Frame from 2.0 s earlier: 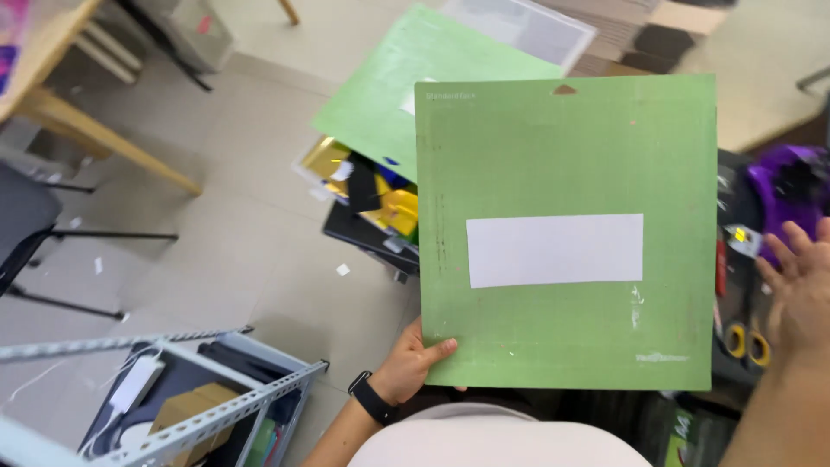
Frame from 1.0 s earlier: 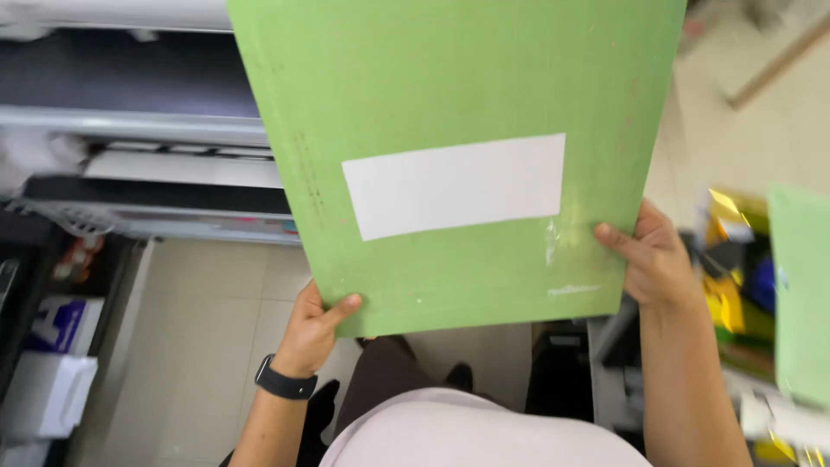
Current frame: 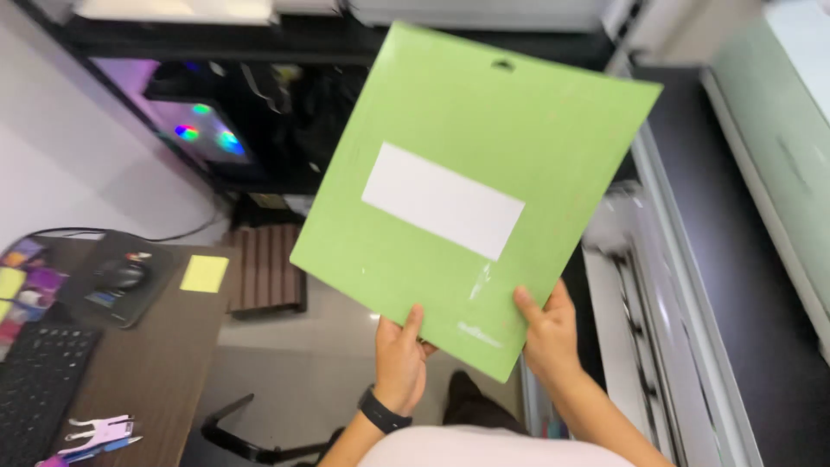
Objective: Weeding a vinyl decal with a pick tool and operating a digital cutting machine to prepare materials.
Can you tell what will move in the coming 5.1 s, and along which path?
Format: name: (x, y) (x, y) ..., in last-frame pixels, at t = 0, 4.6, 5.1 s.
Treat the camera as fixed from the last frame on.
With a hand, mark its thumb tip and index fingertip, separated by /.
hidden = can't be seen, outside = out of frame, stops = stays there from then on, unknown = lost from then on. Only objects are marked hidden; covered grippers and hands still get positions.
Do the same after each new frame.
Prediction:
left hand: (418, 307)/(410, 310) outside outside

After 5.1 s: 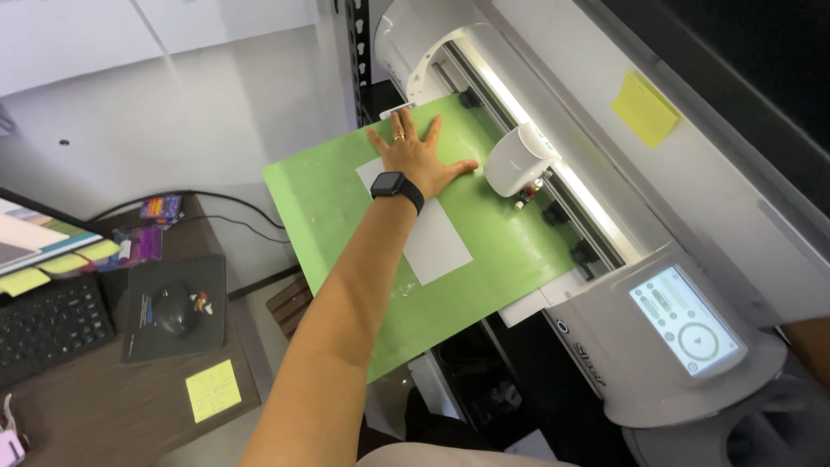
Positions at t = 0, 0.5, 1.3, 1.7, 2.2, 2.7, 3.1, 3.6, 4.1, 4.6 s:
green cutting mat with white vinyl: (423, 230) (468, 201) stops
left hand: (479, 161)/(436, 121) (341, 176)/(325, 146) (319, 380)/(324, 379) (312, 386)/(319, 384) (316, 386)/(321, 385) (319, 383)/(325, 381) (318, 382)/(324, 381) (320, 384)/(326, 383) (318, 385)/(324, 384) (315, 389)/(321, 387)

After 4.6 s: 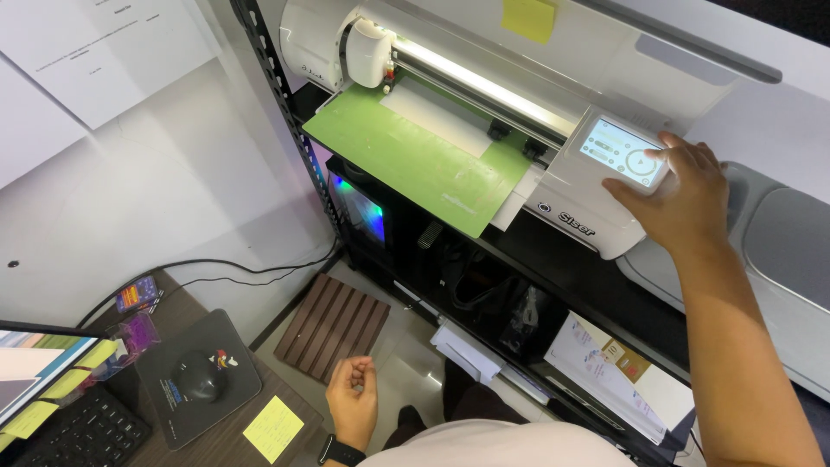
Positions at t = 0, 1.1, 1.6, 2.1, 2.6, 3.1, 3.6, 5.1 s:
left hand: (367, 367)/(372, 363) (373, 369)/(377, 367) (373, 368)/(378, 364) (375, 362)/(380, 359) (388, 353)/(393, 350) (399, 346)/(403, 344) (403, 343)/(408, 341) (383, 434)/(384, 434)
right hand: (609, 182)/(649, 156) (608, 182)/(647, 153) (608, 182)/(650, 145) (605, 181)/(647, 142) (602, 184)/(655, 167) (600, 188)/(657, 169) (597, 188)/(648, 171) (510, 216)/(534, 174)

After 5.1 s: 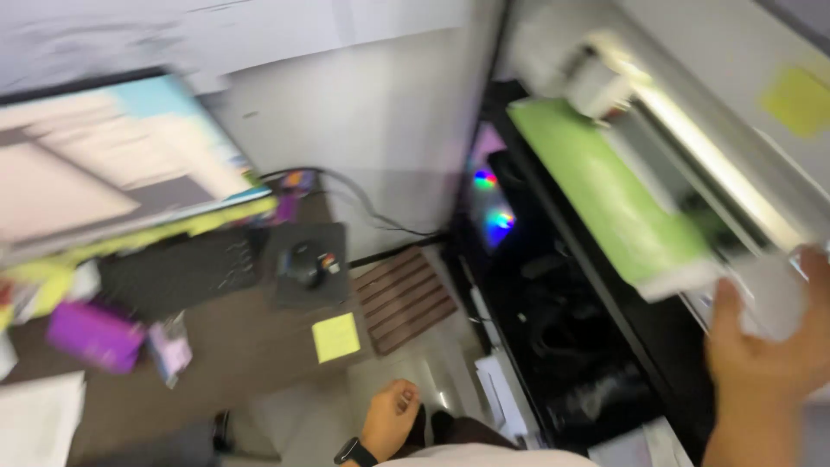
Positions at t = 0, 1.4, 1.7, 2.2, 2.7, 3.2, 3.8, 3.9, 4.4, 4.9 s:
left hand: (416, 399)/(416, 400) outside outside outside outside outside outside outside outside outside
right hand: (678, 275)/(734, 248) outside outside outside outside outside outside outside outside outside

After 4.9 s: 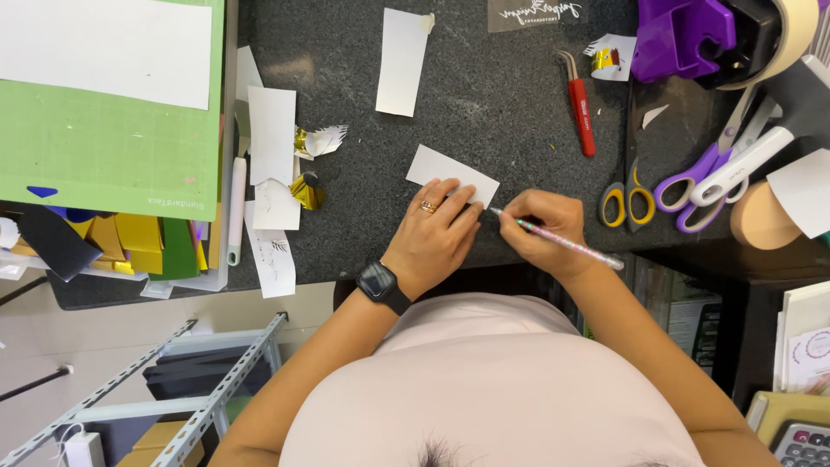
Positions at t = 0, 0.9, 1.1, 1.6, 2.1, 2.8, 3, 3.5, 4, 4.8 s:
pink patterned weeding pen: (556, 239) (554, 245) (549, 249) (537, 265) (547, 250) (548, 251) (542, 256) stops
right hand: (500, 212)/(506, 223) (497, 218)/(506, 230) (495, 219)/(505, 233) (494, 224)/(505, 240) (495, 222)/(503, 231) (495, 222)/(505, 233) (493, 224)/(502, 236) stops

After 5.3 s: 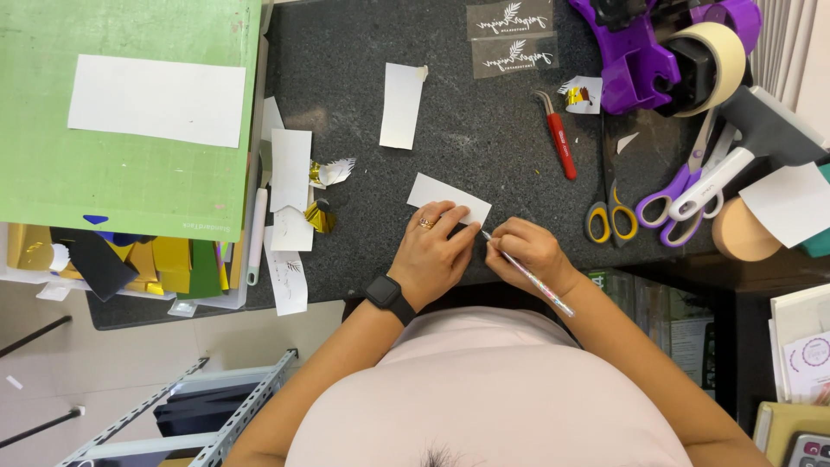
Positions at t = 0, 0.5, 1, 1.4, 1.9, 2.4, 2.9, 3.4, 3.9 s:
pink patterned weeding pen: (528, 274) (528, 271) (528, 270) (531, 266) (543, 240) (540, 249) (533, 258) (538, 253) (542, 240)
left hand: (471, 238)/(478, 226) (471, 238)/(478, 226) (471, 239)/(479, 225) (466, 232)/(478, 225) (470, 224)/(475, 226) (477, 222)/(472, 223) stops
right hand: (485, 238)/(497, 254) (486, 237)/(499, 254) (486, 236)/(498, 253) (485, 236)/(492, 247) (492, 228)/(495, 232) (489, 231)/(495, 237) (484, 234)/(491, 240) (491, 232)/(495, 238) (495, 220)/(499, 228)

